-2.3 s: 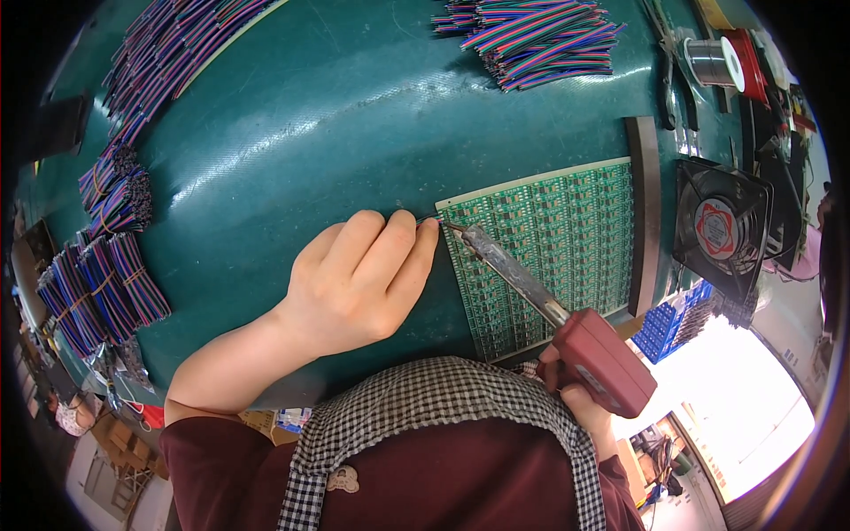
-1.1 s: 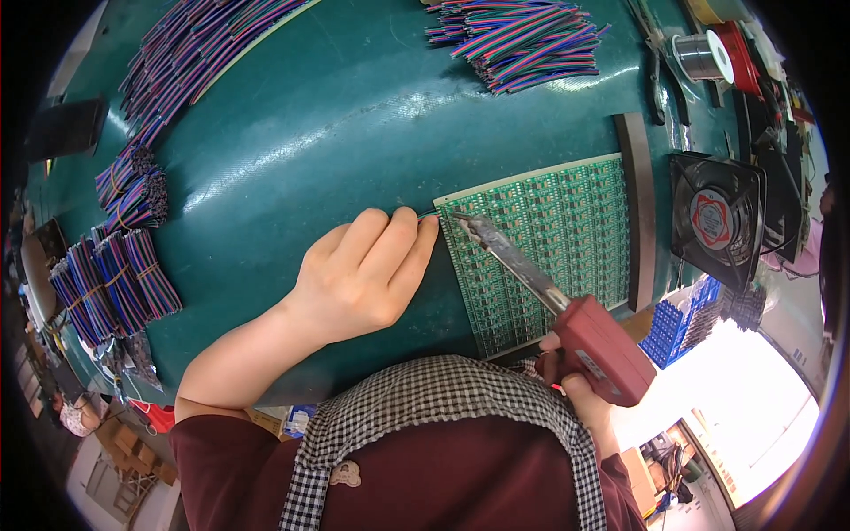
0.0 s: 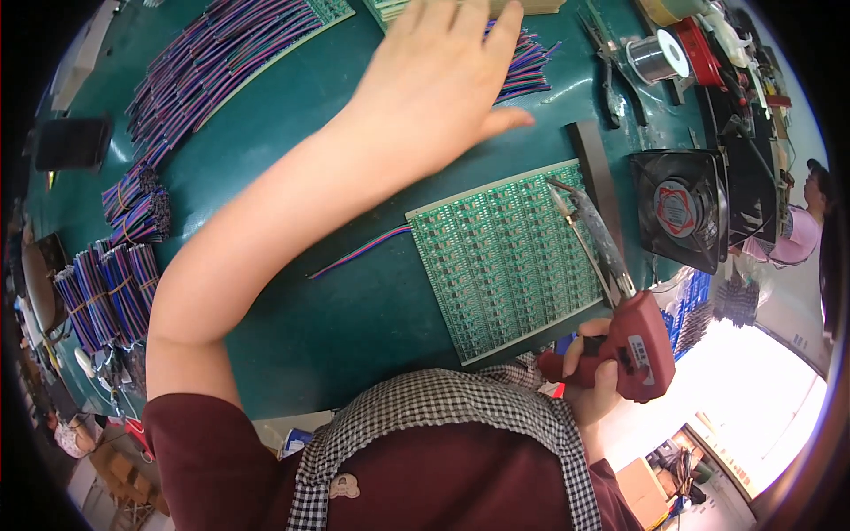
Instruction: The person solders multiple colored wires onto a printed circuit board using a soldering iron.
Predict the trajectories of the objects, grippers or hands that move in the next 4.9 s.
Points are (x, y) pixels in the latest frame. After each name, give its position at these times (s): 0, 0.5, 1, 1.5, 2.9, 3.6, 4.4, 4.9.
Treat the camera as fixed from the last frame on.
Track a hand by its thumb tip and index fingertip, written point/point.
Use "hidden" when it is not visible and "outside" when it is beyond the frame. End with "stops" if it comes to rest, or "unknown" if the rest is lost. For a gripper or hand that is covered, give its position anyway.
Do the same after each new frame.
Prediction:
red soldering gun: (630, 312) (642, 324) (640, 321) (563, 348) (550, 336) (551, 338) stops
multicolored ribbon wire: hidden hidden (435, 94) (406, 243) stops
left hand: (495, 94)/(508, 16) (444, 107)/(462, 46) (445, 96)/(450, 84) (388, 248)/(388, 243) (393, 242)/(386, 246) stops
right hand: (609, 370)/(598, 317) (619, 377)/(610, 327) (616, 376)/(604, 327) (525, 397)/(541, 347) (519, 387)/(530, 337) (524, 395)/(535, 340) (517, 395)/(530, 348) (518, 395)/(531, 349)

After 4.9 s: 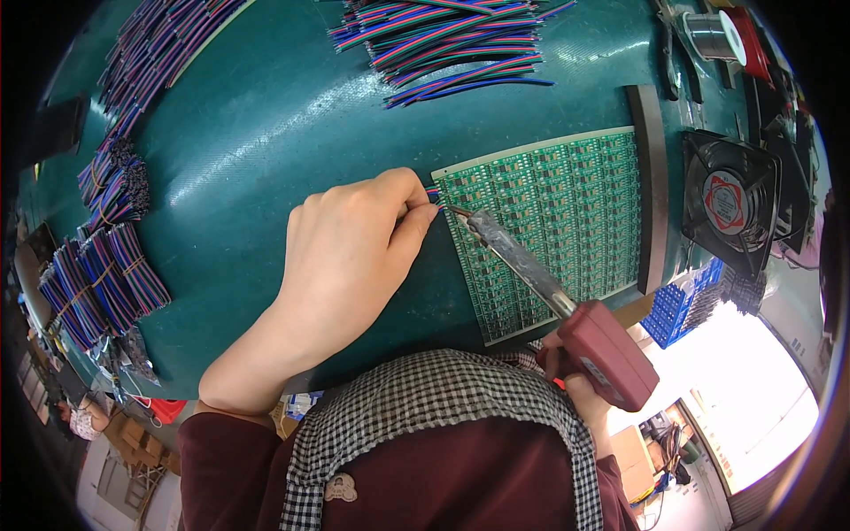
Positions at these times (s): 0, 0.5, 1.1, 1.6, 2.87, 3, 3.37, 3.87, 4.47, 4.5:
red soldering gun: (579, 324) (661, 315) (672, 330) (592, 329) (575, 326) (584, 329) (580, 328) (578, 327) stops
multicolored ribbon wire: hidden hidden (570, 81) (422, 219) (417, 227) (418, 227) (418, 225) (417, 226) (429, 216) (429, 216)
left hand: (417, 209)/(405, 208) (464, 146)/(460, 127) (534, 76)/(538, 58) (407, 251)/(431, 222) (407, 247)/(434, 221) (406, 247)/(435, 221) (409, 247)/(435, 220) (404, 249)/(431, 221) (408, 258)/(436, 223) (408, 258)/(436, 222)
right hand: (538, 375)/(556, 327) (637, 377)/(616, 314) (649, 386)/(629, 327) (575, 392)/(565, 318) (545, 386)/(563, 316) (552, 390)/(559, 316) (542, 384)/(558, 314) (555, 389)/(565, 313) (544, 386)/(558, 328) (540, 381)/(555, 327)

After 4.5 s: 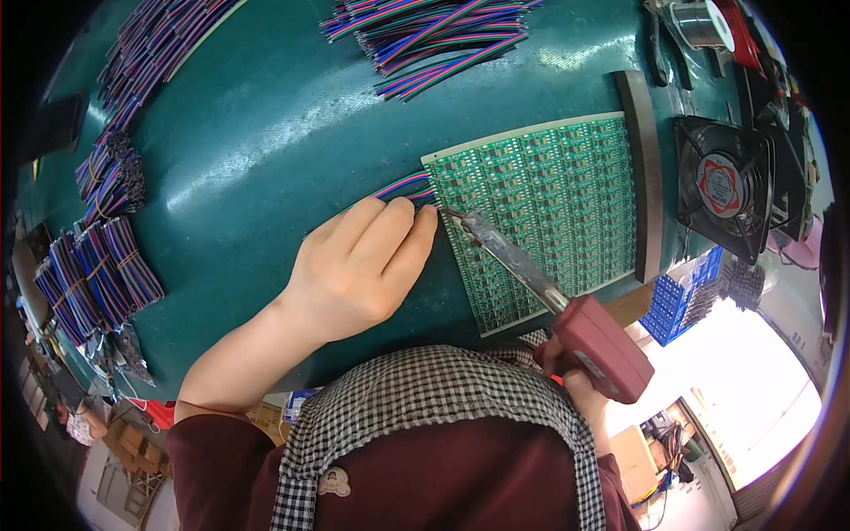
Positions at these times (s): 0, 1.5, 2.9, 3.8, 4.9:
red soldering gun: (571, 319) (747, 360) (600, 340) (563, 320) (566, 322)
multicolored ribbon wire: hidden (502, 26) (444, 224) (419, 222) (409, 228)
left hand: (401, 247)/(428, 209) (484, 71)/(491, 40) (409, 249)/(434, 222) (399, 256)/(424, 221) (398, 251)/(425, 218)
right hand: (539, 375)/(553, 319) (730, 363)/(738, 344) (578, 395)/(574, 333) (534, 380)/(551, 317) (529, 374)/(553, 316)

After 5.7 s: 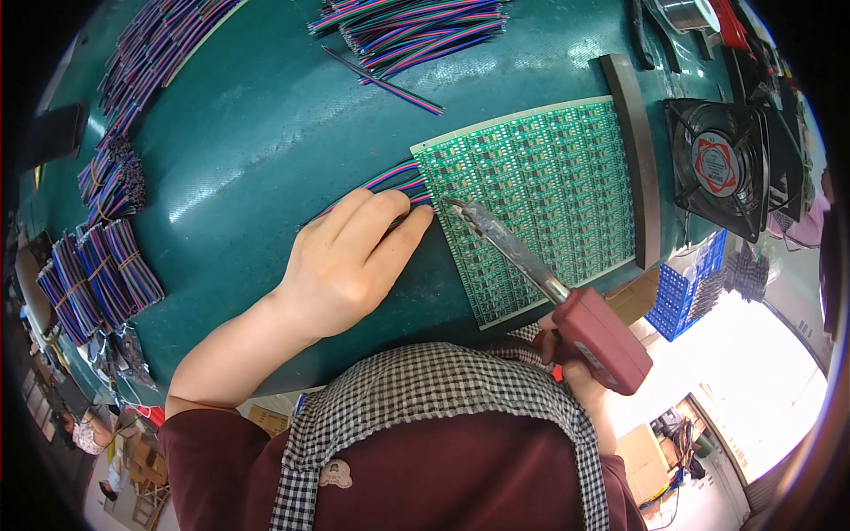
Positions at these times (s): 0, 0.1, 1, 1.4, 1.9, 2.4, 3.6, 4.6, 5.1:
red soldering gun: (571, 309) (571, 309) (564, 311) (566, 314) (567, 315) (567, 315) (625, 323) (563, 307) (563, 305)
multicolored ribbon wire: (401, 220) (402, 220) (405, 221) (408, 219) (422, 210) (417, 215) (379, 240) (427, 209) (428, 208)
multicolored ribbon wire: (384, 85) (384, 85) (384, 85) (384, 85) (384, 85) (384, 85) (440, 97) (437, 276) (437, 276)
left hand: (394, 243)/(417, 209) (395, 241)/(416, 209) (396, 249)/(418, 213) (397, 248)/(418, 212) (396, 248)/(417, 213) (397, 248)/(422, 217) (421, 112)/(431, 97) (404, 230)/(415, 220) (404, 231)/(414, 220)
right hand: (534, 349)/(543, 319) (533, 356)/(550, 312) (532, 367)/(553, 305) (536, 372)/(554, 309) (533, 368)/(556, 308) (542, 376)/(554, 307) (609, 386)/(597, 309) (545, 370)/(556, 304) (539, 364)/(553, 309)

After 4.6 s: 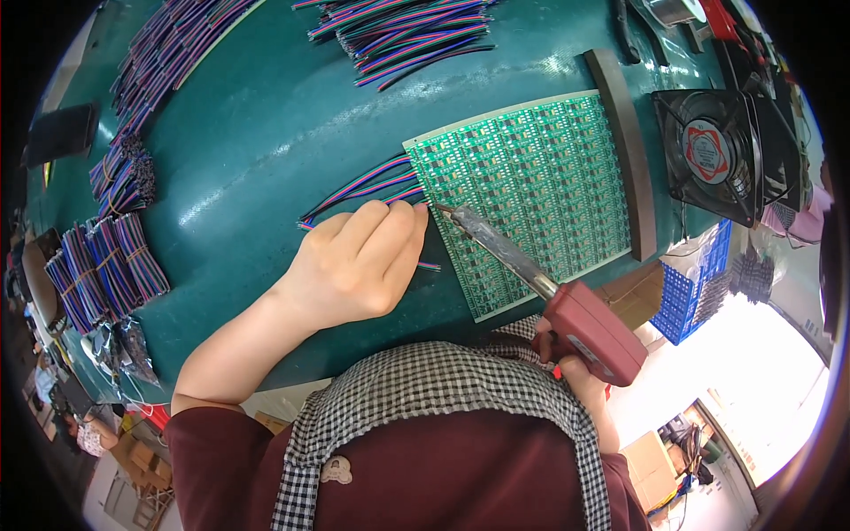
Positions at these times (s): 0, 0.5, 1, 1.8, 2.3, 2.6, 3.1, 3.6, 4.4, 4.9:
red soldering gun: (560, 303) (561, 302) (748, 381) (621, 322) (583, 309) (567, 307) (561, 303) (561, 302) (562, 305) (565, 309)
multicolored ribbon wire: (425, 265) (425, 265) (425, 265) (390, 233) (428, 219) (410, 222) (409, 219) (408, 226) (414, 219) (421, 218)
left hand: (399, 224)/(409, 213) (400, 225)/(408, 213) (379, 224)/(399, 199) (401, 236)/(402, 225) (403, 247)/(418, 222) (400, 247)/(418, 218) (398, 246)/(416, 214) (397, 250)/(419, 215) (399, 246)/(414, 218) (401, 243)/(416, 219)
right hand: (543, 366)/(554, 300) (537, 360)/(551, 305) (725, 362)/(727, 323) (604, 374)/(605, 310) (560, 372)/(574, 289) (543, 369)/(564, 296) (540, 365)/(553, 302) (534, 362)/(550, 309) stops

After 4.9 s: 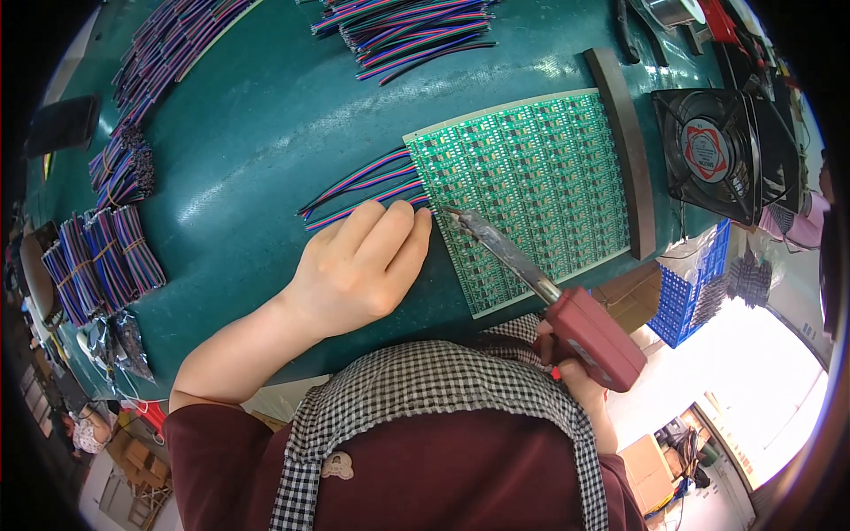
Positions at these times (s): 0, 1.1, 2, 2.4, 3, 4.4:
red soldering gun: (563, 308) (589, 303) (634, 296) (595, 312) (569, 313) (569, 316)
multicolored ribbon wire: (420, 211) (422, 209) (379, 239) hidden hidden hidden
multicolored ribbon wire: hidden hidden (395, 45) (431, 220) (408, 240) (432, 225)
left hand: (399, 237)/(415, 213) (406, 230)/(417, 210) (417, 32)/(421, 32) (414, 235)/(414, 228) (415, 226)/(410, 226) (418, 225)/(410, 228)
right hand: (532, 360)/(547, 312) (589, 368)/(573, 303) (614, 359)/(608, 295) (589, 381)/(584, 298) (560, 382)/(563, 302) (544, 374)/(562, 314)

